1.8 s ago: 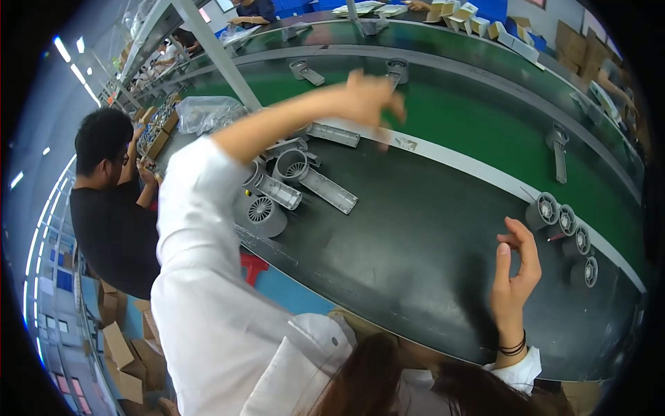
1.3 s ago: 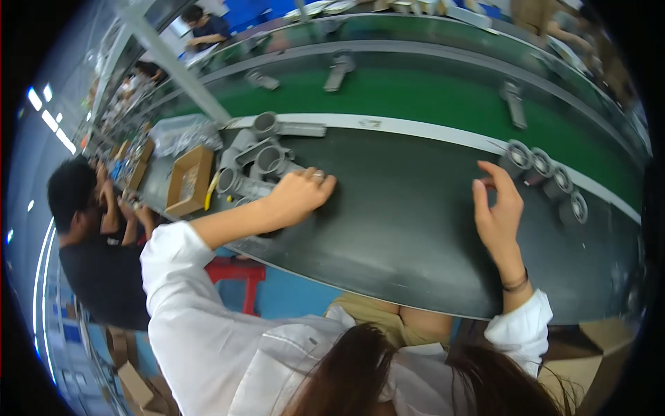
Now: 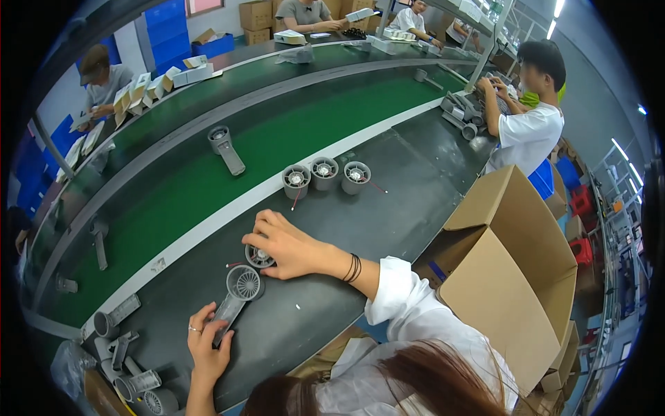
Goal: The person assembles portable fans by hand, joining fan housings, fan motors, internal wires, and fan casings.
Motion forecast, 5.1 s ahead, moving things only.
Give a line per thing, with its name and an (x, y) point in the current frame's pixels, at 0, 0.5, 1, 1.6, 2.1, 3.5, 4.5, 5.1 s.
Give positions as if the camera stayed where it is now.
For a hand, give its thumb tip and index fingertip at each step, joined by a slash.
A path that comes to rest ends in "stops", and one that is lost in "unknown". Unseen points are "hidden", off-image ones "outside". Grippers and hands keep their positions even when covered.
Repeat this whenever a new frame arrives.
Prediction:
gray fan housing with handle: (237, 296) (242, 309) (237, 296) (234, 307) (234, 307) (234, 307) (234, 307) (249, 297)
round fan motor with red wire: (260, 253) (263, 254) (261, 321) (298, 304) (304, 305) (308, 295) (317, 304) (295, 245)
left hand: (229, 334)/(223, 327) (223, 344)/(222, 334) (253, 349)/(220, 309) (248, 329)/(247, 324) (253, 334)/(252, 331) (246, 333)/(247, 341) (260, 337)/(253, 345) (250, 325)/(231, 305)
right hand: (266, 268)/(247, 241) (262, 275)/(243, 231) (263, 329)/(231, 298) (281, 349)/(248, 300) (271, 343)/(247, 319) (276, 333)/(251, 321) (287, 339)/(266, 337) (264, 289)/(255, 277)

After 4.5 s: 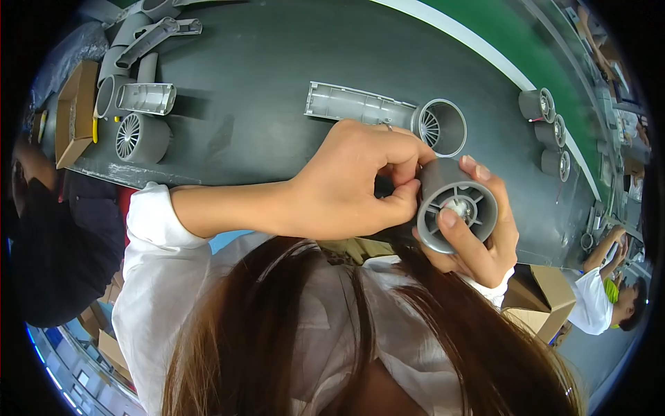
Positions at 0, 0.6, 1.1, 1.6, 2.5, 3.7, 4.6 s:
gray fan housing with handle: (393, 114) (418, 123) (414, 137) (420, 141) (407, 140) (402, 139) (411, 134)
round fan motor with red wire: (455, 208) (492, 144) (453, 126) (453, 129) (441, 125) (445, 116) (439, 130)
left hand: (406, 186)/(391, 187) (376, 147)/(391, 107) (395, 145)/(402, 127) (403, 142)/(403, 139) (395, 122)/(387, 114) (392, 119)/(379, 116) (380, 133)/(371, 135)
right hand: (421, 216)/(438, 207) (473, 150)/(491, 134) (436, 137)/(449, 117) (438, 143)/(449, 120) (435, 158)/(456, 115) (429, 125)/(450, 122) (417, 161)/(441, 148)

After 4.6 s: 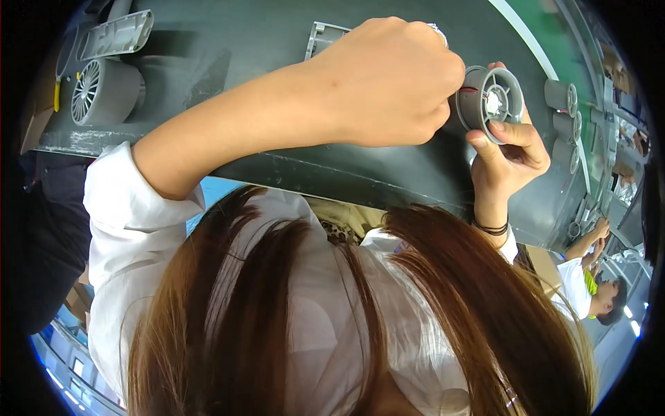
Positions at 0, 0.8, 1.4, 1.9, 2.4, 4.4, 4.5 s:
gray fan housing with handle: (459, 99) (458, 106) (471, 103) (471, 109) (445, 111) (438, 115) (436, 115)
round fan motor with red wire: (490, 102) (487, 110) (498, 146) (489, 150) (482, 117) (468, 123) (465, 122)
left hand: (426, 91)/(413, 91) (411, 101)/(402, 90) (402, 134)/(409, 115) (402, 132)/(397, 119) (410, 120)/(399, 116) (404, 129)/(401, 129) (402, 128)/(399, 128)
right hand: (461, 130)/(489, 121) (455, 141)/(485, 132) (447, 163)/(537, 119) (442, 166)/(531, 128) (455, 134)/(498, 78) (412, 140)/(460, 77) (410, 139)/(457, 75)

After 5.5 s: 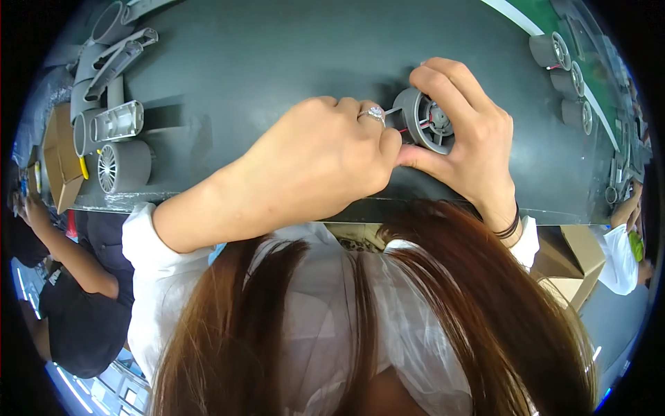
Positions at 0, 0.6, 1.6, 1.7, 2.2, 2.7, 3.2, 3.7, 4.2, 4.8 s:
gray fan housing with handle: (401, 120) (424, 135) (431, 138) (427, 131) (468, 152) (507, 252) (498, 320) (560, 138) outside hidden
round fan motor with red wire: (433, 121) (472, 136) (488, 150) (483, 141) (527, 169) (558, 239) (553, 276) (586, 107) hidden hidden
left hand: (356, 154)/(353, 146) (354, 159)/(347, 151) (371, 167)/(373, 151) (364, 167)/(368, 149) (349, 169)/(360, 156) (319, 158)/(333, 127) (337, 169)/(328, 112) (331, 62)/(326, 23) outside unknown
right hand: (384, 157)/(413, 84) (380, 179)/(415, 91) (377, 185)/(417, 106) (375, 180)/(413, 105) (367, 176)/(400, 107) (358, 125)/(373, 97) (365, 113)/(376, 107) (378, 22)/outside (417, 6)/outside (426, 30)/(426, 20)

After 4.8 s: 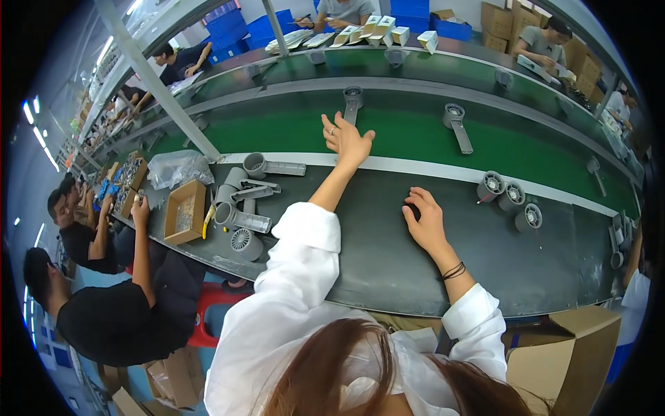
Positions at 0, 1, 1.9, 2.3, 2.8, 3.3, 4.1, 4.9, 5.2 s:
gray fan housing with handle: (270, 166) (276, 172) (448, 227) (442, 239) (399, 192) (384, 188) (406, 235) (407, 236) (411, 240)
round fan motor with red wire: (490, 186) (490, 186) (487, 183) (490, 181) (487, 185) (459, 204) (461, 204) (459, 210) (460, 211)
left hand: (367, 134)/(331, 115) (322, 188)/(314, 173) (414, 239)/(436, 216) (424, 240)/(430, 229) (397, 209)/(406, 207) (383, 220)/(394, 191) (396, 246)/(401, 220) (421, 261)/(420, 216) (424, 265)/(423, 219)
right hand: (406, 207)/(407, 200) (403, 220)/(405, 208) (483, 187)/(483, 181) (502, 181)/(504, 173) (483, 189)/(489, 174) (448, 208)/(455, 201) (454, 205)/(466, 187) (455, 211)/(466, 197) (450, 213)/(471, 198)

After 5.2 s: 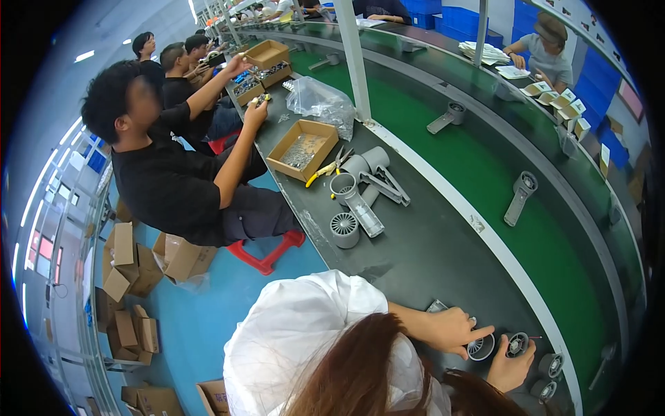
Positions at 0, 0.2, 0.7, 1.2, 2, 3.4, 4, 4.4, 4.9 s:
gray fan housing with handle: (470, 338) (470, 338) (467, 335) (474, 337) (474, 336) (482, 344) stops
round fan motor with red wire: (516, 344) (515, 345) (514, 347) (515, 346) (516, 350) (482, 373) (480, 380) (480, 381) (486, 375)
left hand: (458, 360)/(491, 327) (460, 358)/(491, 323) (438, 343)/(468, 315) (451, 343)/(474, 320) (452, 342)/(473, 319) (484, 354)/(484, 350) (466, 355)/(470, 351) (462, 352)/(463, 351) (473, 351)/(460, 357)
right hand: (510, 339)/(532, 341) (511, 342)/(532, 337) (509, 347)/(532, 335) (509, 342)/(531, 334) (511, 350)/(532, 335) (467, 384)/(496, 358) (462, 392)/(497, 366) (461, 393)/(497, 367) (472, 387)/(504, 361)

